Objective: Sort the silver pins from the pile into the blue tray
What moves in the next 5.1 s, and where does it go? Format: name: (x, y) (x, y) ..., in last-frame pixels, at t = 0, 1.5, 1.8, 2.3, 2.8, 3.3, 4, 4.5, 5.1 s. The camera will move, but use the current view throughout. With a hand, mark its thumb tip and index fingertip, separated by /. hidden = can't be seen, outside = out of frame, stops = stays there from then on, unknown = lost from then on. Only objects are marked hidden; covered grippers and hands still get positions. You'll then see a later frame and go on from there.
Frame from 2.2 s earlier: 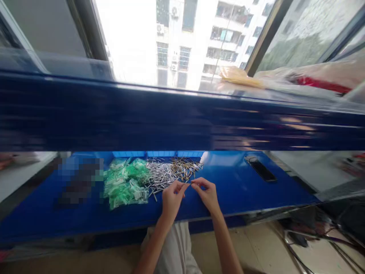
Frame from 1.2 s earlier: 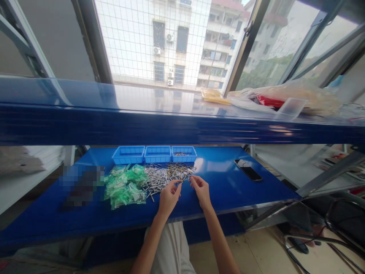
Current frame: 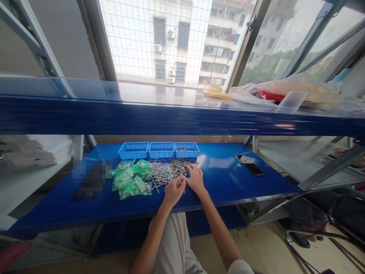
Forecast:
small metal pin: hidden hidden hidden (192, 170) (185, 173) (181, 176) (184, 174) (189, 170) (192, 170)
left hand: (186, 180)/(188, 183) (200, 197)/(200, 182) (196, 188)/(192, 176) (190, 186)/(189, 181) (186, 179)/(186, 175) (179, 175)/(179, 177) (179, 175)/(180, 176) (185, 180)/(187, 183) (190, 187)/(192, 187)
right hand: (182, 174)/(186, 165) (200, 165)/(200, 167) (198, 165)/(198, 170) (192, 168)/(193, 171) (186, 173)/(185, 170) (182, 178)/(182, 177) (185, 174)/(184, 174) (189, 170)/(187, 172) (191, 170)/(190, 170)

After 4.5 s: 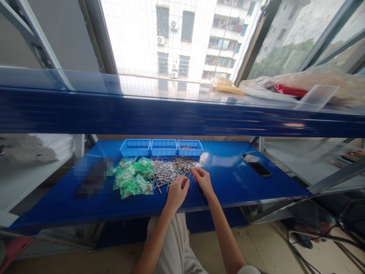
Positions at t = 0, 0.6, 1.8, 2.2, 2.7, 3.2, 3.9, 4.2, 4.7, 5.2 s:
small metal pin: hidden hidden hidden hidden hidden hidden hidden hidden (195, 164) (187, 175)
left hand: (188, 180)/(190, 183) (193, 187)/(194, 187) (194, 191)/(196, 184) (194, 190)/(196, 184) (194, 190)/(196, 184) (192, 188)/(195, 184) (192, 188)/(195, 185) (192, 189)/(196, 185) (190, 185)/(192, 179) (187, 179)/(189, 178)
right hand: (192, 169)/(190, 171) (194, 169)/(193, 169) (208, 157)/(210, 157) (206, 162)/(207, 164) (204, 161)/(205, 161) (200, 164)/(200, 161) (199, 165)/(199, 163) (200, 165)/(198, 164) (196, 165)/(195, 165) (189, 176)/(188, 174)

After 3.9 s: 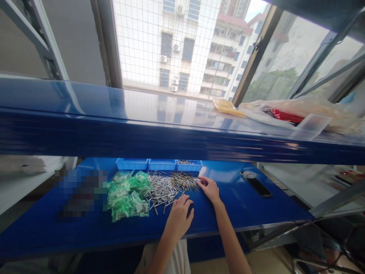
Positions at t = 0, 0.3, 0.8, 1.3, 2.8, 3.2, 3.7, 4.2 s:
small metal pin: hidden hidden (195, 179) (186, 192) (191, 179) (192, 162) hidden hidden
left hand: (192, 208)/(195, 204) (191, 209)/(195, 204) (190, 204)/(192, 197) (187, 198)/(188, 196) (187, 197)/(187, 194) (186, 196)/(187, 196) (186, 198)/(187, 200) (184, 198)/(184, 201)
right hand: (198, 181)/(198, 178) (199, 181)/(197, 180) (195, 181)/(194, 180) (189, 193)/(188, 191) (192, 181)/(190, 178) (193, 163)/(191, 159) (198, 181)/(198, 175) (195, 176)/(193, 173)

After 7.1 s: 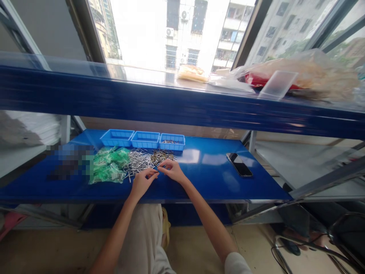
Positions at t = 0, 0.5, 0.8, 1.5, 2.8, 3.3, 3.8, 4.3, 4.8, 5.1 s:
small metal pin: (157, 169) (156, 168) (161, 164) (170, 158) hidden hidden hidden hidden hidden hidden
left hand: (158, 173)/(157, 173) (155, 169)/(155, 170) (157, 172)/(158, 173) (153, 167)/(157, 175) (156, 169)/(158, 180) (157, 167)/(157, 178) (157, 167)/(158, 176) (153, 169)/(156, 177) stops
right hand: (158, 168)/(159, 168) (159, 169)/(159, 169) (162, 164)/(162, 166) (170, 157)/(169, 158) (162, 163)/(164, 153) (166, 156)/(165, 153) stops

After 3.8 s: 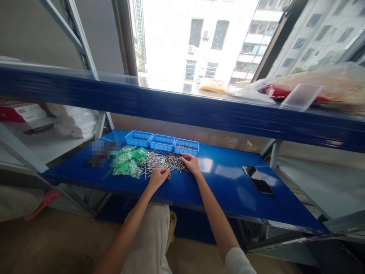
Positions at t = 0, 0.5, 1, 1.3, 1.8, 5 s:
small metal pin: hidden hidden hidden hidden (168, 158) (164, 165)
left hand: (171, 168)/(170, 178) (167, 169)/(168, 178) (168, 170)/(167, 177) (167, 170)/(167, 175) (165, 167)/(164, 168) unknown
right hand: (181, 157)/(181, 155) (179, 158)/(180, 156) (178, 157)/(179, 156) (178, 157)/(180, 157) (169, 160)/(167, 157) (167, 168)/(164, 163)

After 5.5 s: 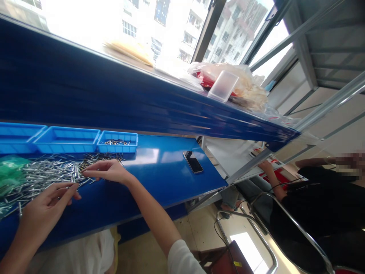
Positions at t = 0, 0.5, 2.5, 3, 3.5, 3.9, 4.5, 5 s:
small metal pin: (82, 174) (112, 147) hidden hidden hidden hidden hidden hidden
left hand: (80, 186)/(76, 187) (86, 187)/(83, 186) unknown
right hand: (85, 176)/(81, 173) (113, 148)/(112, 145) (91, 173)/(103, 155) (105, 161)/(113, 155) (110, 161)/(115, 157) (111, 160)/(115, 158) (113, 157)/(113, 154) (108, 157)/(108, 152)

